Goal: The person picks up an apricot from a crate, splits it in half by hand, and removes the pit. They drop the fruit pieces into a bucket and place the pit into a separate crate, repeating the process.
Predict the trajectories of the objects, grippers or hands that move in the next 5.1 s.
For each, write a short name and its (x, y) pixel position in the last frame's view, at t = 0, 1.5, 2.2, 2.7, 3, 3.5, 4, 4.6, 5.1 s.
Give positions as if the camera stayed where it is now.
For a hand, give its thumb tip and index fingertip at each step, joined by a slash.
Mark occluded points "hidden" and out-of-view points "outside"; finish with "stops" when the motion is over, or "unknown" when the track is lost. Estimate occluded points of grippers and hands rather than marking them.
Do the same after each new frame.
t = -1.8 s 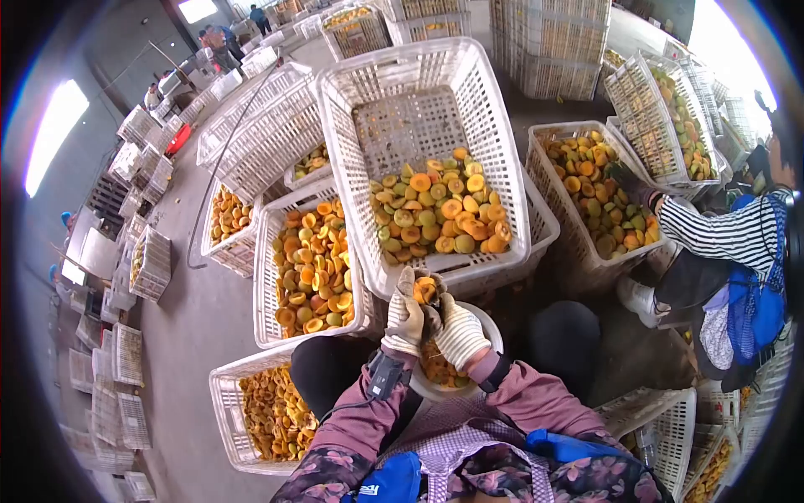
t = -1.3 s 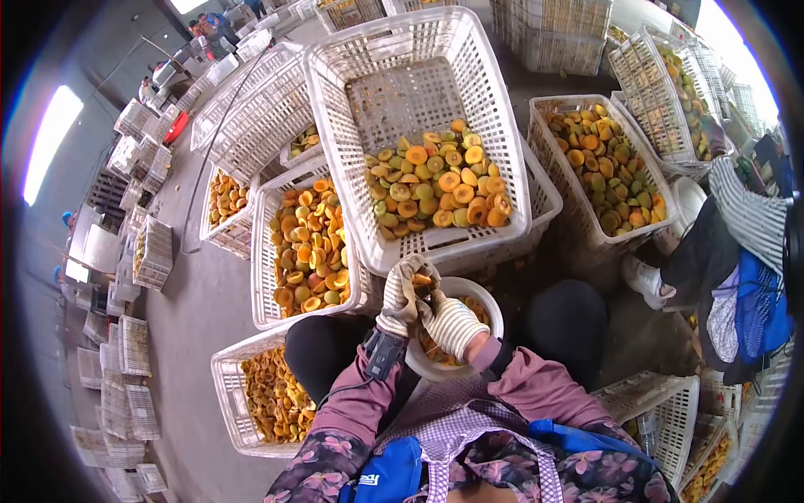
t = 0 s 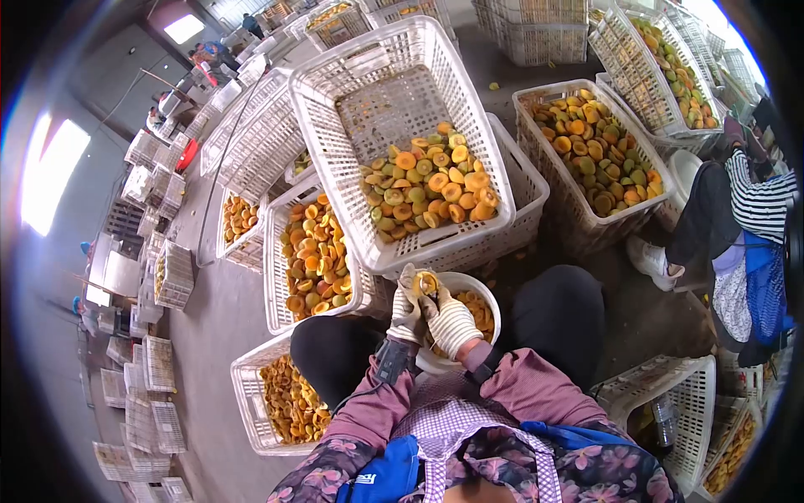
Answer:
small pitting knife: (428, 297) (411, 330) hidden hidden hidden hidden hidden hidden hidden
apricot half: (425, 283) (312, 265) hidden hidden hidden hidden hidden hidden hidden
left hand: (404, 271)/(425, 271) (316, 272)/(329, 251) (436, 229)/(435, 226) (405, 283)/(407, 275) (387, 276)/(405, 282) (418, 307)/(419, 288) (375, 213)/(385, 208) (401, 221)/(394, 216) (412, 229)/(400, 222)
right hand: (426, 300)/(436, 290) (415, 326)/(414, 350) (442, 282)/(438, 290) (442, 299)/(441, 285) (423, 316)/(425, 291) (416, 322)/(418, 313) (438, 311)/(438, 331) (448, 305)/(446, 322) (456, 309)/(452, 326)

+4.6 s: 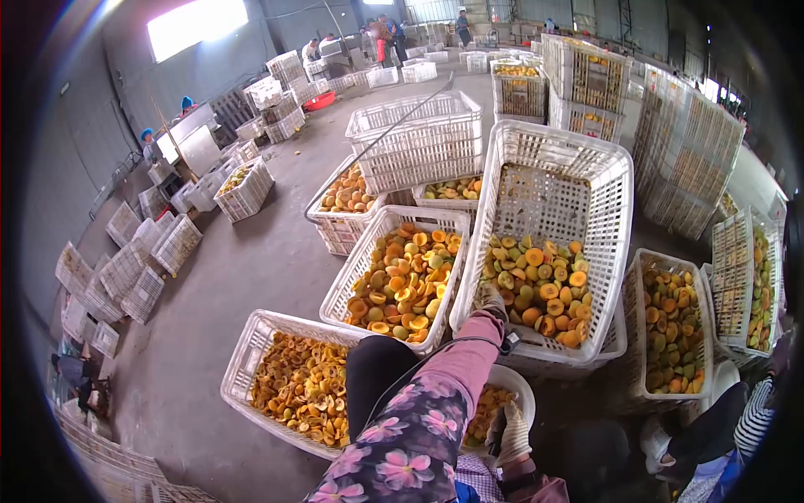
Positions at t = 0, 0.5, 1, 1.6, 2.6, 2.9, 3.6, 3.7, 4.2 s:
small pitting knife: hidden hidden hidden (499, 405) (520, 400) (516, 399) (487, 409) (484, 410) hidden
apricot half: hidden hidden (495, 327) (494, 391) hidden hidden hidden hidden hidden
apricot half: hidden hidden hidden hidden (495, 330) (512, 343) (495, 398) (493, 399) (504, 400)
left hand: (497, 302)/(492, 293) (497, 312)/(490, 300) (507, 316)/(506, 308) (493, 374)/(504, 374) (496, 333)/(497, 319) (501, 345)/(502, 330) (492, 364)/(496, 378) (494, 367)/(498, 379) (504, 384)/(504, 390)
right hand: (512, 401)/(500, 413) (515, 408)/(503, 419) (515, 398)/(510, 394) (492, 407)/(503, 402) (503, 403)/(513, 394) (505, 404)/(514, 393) (484, 408)/(482, 401) (481, 412)/(474, 411) (492, 411)/(475, 418)

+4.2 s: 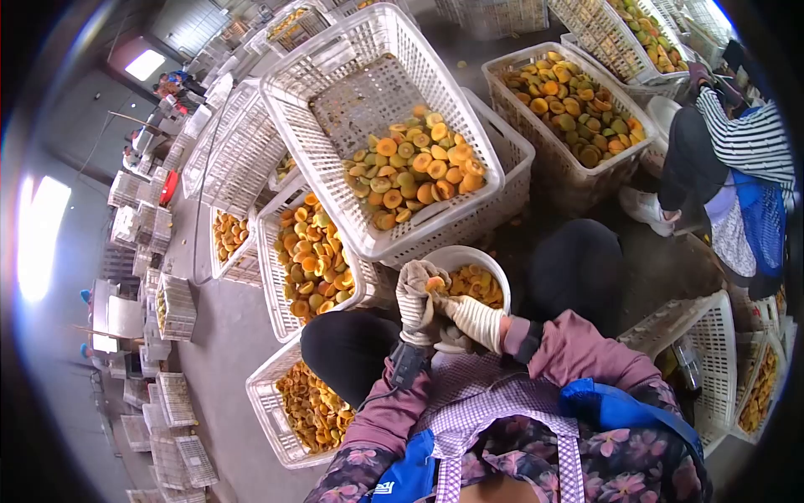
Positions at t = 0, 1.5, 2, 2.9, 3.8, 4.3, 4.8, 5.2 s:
small pitting knife: hidden (439, 283) (436, 269) (443, 299) (444, 276) (448, 275) (452, 273) (455, 258)
apricot half: hidden hidden (421, 254) (315, 243) hidden hidden hidden hidden
apricot half: hidden hidden hidden hidden (432, 256) (442, 274) hidden hidden
left hand: (419, 272)/(428, 275) (397, 212)/(391, 204) (416, 248)/(411, 231) (333, 240)/(338, 218) (414, 245)/(437, 246) (427, 257)/(437, 259) (387, 182)/(401, 175) (431, 192)/(431, 187)
right hand: (437, 301)/(432, 317) (436, 285)/(436, 306) (435, 277)/(436, 278) (441, 285)/(439, 313) (441, 280)/(444, 273) (441, 295)/(440, 295) (453, 269)/(445, 293) (451, 259)/(445, 270)

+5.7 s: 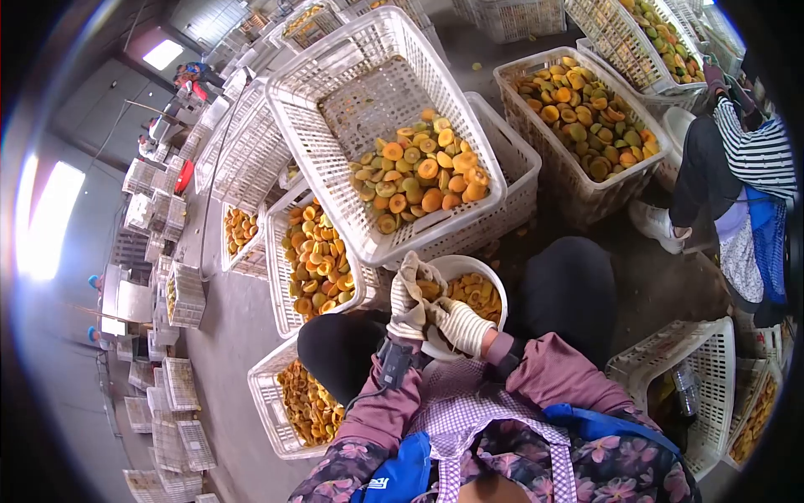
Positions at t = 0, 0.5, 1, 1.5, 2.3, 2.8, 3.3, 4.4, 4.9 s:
small pitting knife: (447, 275) (442, 280) (444, 272) (442, 289) hidden hidden hidden (444, 300) hidden
apricot half: hidden hidden (445, 248) (436, 278) (435, 288) (438, 300) hidden hidden hidden
left hand: (409, 260)/(425, 277) (445, 204)/(444, 192) (426, 242)/(449, 243) (413, 267)/(436, 264) (421, 274)/(435, 277) (441, 294)/(447, 294) (457, 204)/(447, 195) (430, 274)/(429, 262) (425, 278)/(432, 269)
right hand: (428, 302)/(431, 303) (442, 282)/(435, 299) (441, 275)/(443, 272) (439, 296)/(443, 281) (434, 305)/(429, 307) (428, 312)/(431, 337) (446, 282)/(442, 303) (439, 299)/(438, 303) (440, 302)/(448, 293)

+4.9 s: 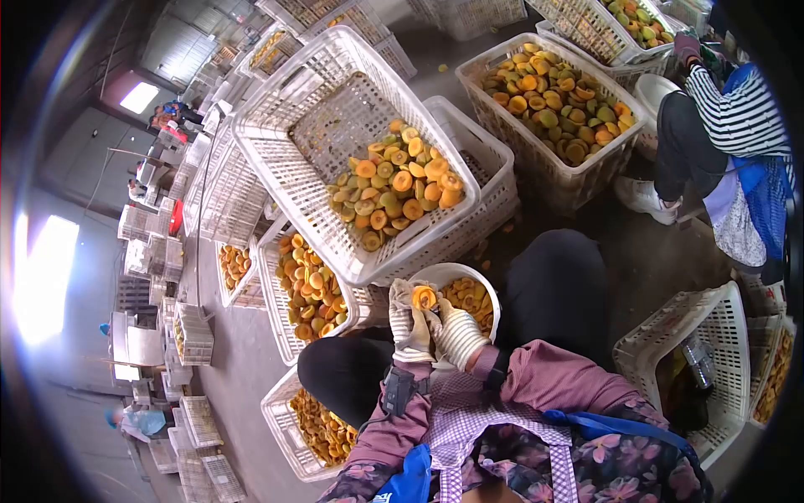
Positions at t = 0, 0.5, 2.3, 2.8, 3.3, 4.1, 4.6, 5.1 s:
small pitting knife: hidden hidden (424, 300) (429, 277) (427, 292) (424, 314) (426, 316) (438, 283)
greenish apricot half: hidden hidden hidden (409, 249) (419, 295) (416, 300) hidden hidden
left hand: (407, 293)/(413, 283) (408, 310)/(394, 289) (390, 199)/(385, 189) (405, 252)/(405, 236) (403, 277)/(422, 281) (390, 282)/(415, 285) (366, 242)/(358, 234) (421, 222)/(423, 219)
right hand: (426, 314)/(434, 304) (419, 322)/(425, 316) (420, 304)/(421, 322) (424, 286)/(423, 291) (424, 311)/(432, 307) (421, 328)/(428, 322) (422, 312)/(422, 335) (429, 289)/(429, 288)

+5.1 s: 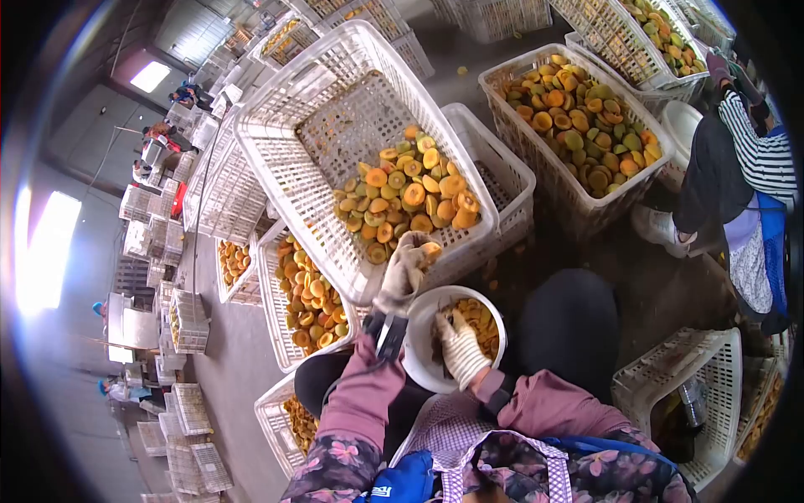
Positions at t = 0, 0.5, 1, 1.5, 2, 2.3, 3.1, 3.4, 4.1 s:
small pitting knife: (446, 313) (440, 326) (434, 339) hidden hidden hidden hidden hidden (437, 344)
apricot half: (430, 251) (429, 327) (427, 331) (427, 337) (418, 344) (427, 351) hidden hidden hidden
left hand: (434, 251)/(436, 246) (406, 308)/(428, 315) (407, 321)/(424, 321) (418, 320)/(417, 312) (407, 318)/(423, 326) (433, 332)/(440, 341) (432, 224)/(424, 207) (398, 250)/(391, 247) (391, 325)/(412, 317)
right hand: (436, 320)/(436, 317) (433, 344)/(440, 334) (427, 350)/(429, 345) (421, 356)/(420, 357) (421, 355)/(417, 366) (415, 366)/(420, 383) (434, 327)/(434, 343) (436, 331)/(439, 336) (429, 351)/(430, 338)

